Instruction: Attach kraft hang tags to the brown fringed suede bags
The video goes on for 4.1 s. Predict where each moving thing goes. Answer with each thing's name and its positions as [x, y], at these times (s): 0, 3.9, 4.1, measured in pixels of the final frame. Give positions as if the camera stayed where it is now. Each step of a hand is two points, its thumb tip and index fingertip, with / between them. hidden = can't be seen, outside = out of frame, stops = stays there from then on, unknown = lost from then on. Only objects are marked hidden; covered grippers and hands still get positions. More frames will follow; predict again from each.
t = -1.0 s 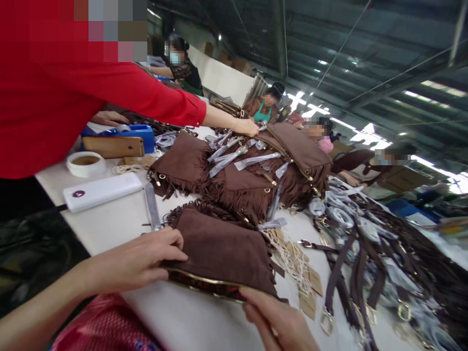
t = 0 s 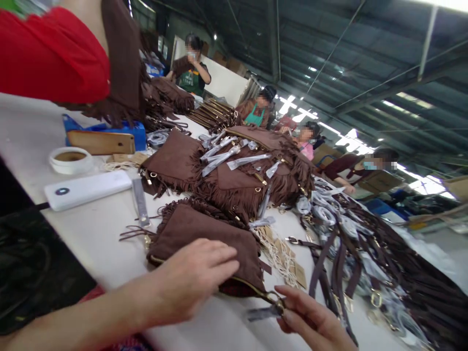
brown fringed suede bag: [206, 242] [197, 246] [200, 245]
left hand: [207, 278]/[232, 269] [244, 291]/[247, 293] [244, 295]/[250, 293]

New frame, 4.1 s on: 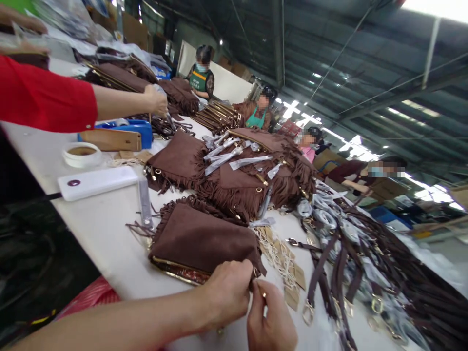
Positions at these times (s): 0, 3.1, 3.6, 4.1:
right hand: [271, 285]/[266, 284] [314, 308]/[306, 313] [300, 271]/[300, 262] [325, 255]/[334, 267]

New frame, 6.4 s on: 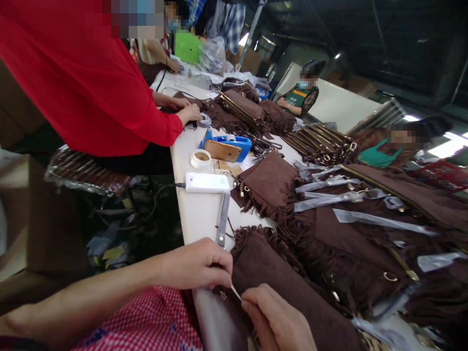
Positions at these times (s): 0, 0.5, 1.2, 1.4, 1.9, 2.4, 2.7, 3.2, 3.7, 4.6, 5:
kraft hang tag with string: [253, 344] [225, 321] [228, 327] [229, 327] [225, 325] [221, 328] [222, 329] [223, 333] [234, 320] [251, 300] [244, 290]
left hand: [229, 285]/[224, 295] [223, 266]/[219, 270] [217, 268]/[215, 273] [216, 271]/[216, 271] [219, 251]/[227, 263] [210, 272]/[217, 276] [215, 275]/[219, 277] [212, 273]/[217, 277] [238, 241]/[242, 251] [238, 257]/[237, 263] [245, 254]/[242, 256]
right hand: [245, 305]/[242, 317] [242, 274]/[238, 283] [242, 282]/[238, 292] [238, 282]/[234, 289] [231, 277]/[228, 283] [226, 281]/[225, 289] [227, 282]/[225, 292] [231, 283]/[226, 287] unknown

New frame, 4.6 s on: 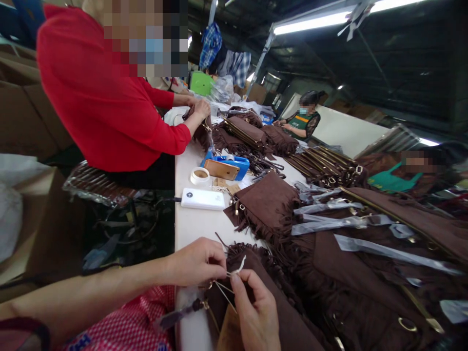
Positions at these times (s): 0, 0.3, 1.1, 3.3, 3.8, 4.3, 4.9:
kraft hang tag with string: [230, 330] [223, 315] [232, 284] hidden hidden hidden hidden
brown fringed suede bag: [409, 216] [409, 216] [409, 216] [449, 220] [391, 272] [313, 341] outside
left hand: [222, 277]/[219, 284] [227, 273]/[224, 275] [221, 282]/[238, 274] unknown
right hand: [233, 276]/[228, 288] [238, 281]/[234, 277] [234, 291]/[225, 289] [425, 229]/[437, 229] unknown

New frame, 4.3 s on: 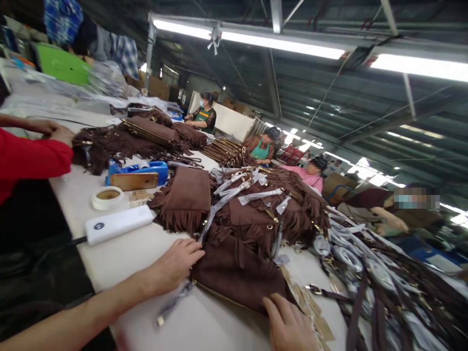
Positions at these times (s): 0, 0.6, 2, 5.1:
brown fringed suede bag: [238, 273] [253, 279] [231, 273] [231, 273]
left hand: [183, 266]/[204, 257] [204, 275]/[203, 282] outside [245, 246]/[245, 257]
right hand: [267, 320]/[252, 305] [198, 308]/[210, 284] outside [255, 277]/[265, 296]

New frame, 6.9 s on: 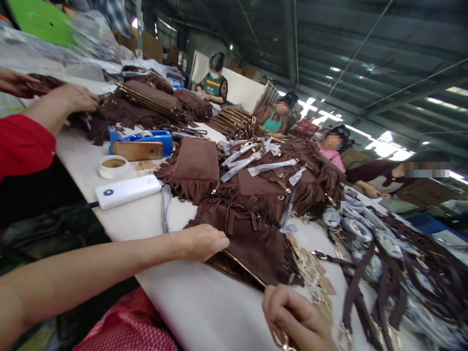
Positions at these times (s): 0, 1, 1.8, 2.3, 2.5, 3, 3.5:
brown fringed suede bag: [245, 244] [248, 240] [254, 251] [251, 247] [249, 248] [252, 252] [254, 247]
coiled brown strap with gold clasps: hidden [233, 297] [215, 285] stops
left hand: [218, 248]/[218, 254] [229, 216]/[225, 217] [209, 236]/[216, 239] [216, 232]/[217, 233] [215, 232]/[217, 232] [216, 236]/[214, 243] [226, 243]/[219, 250]

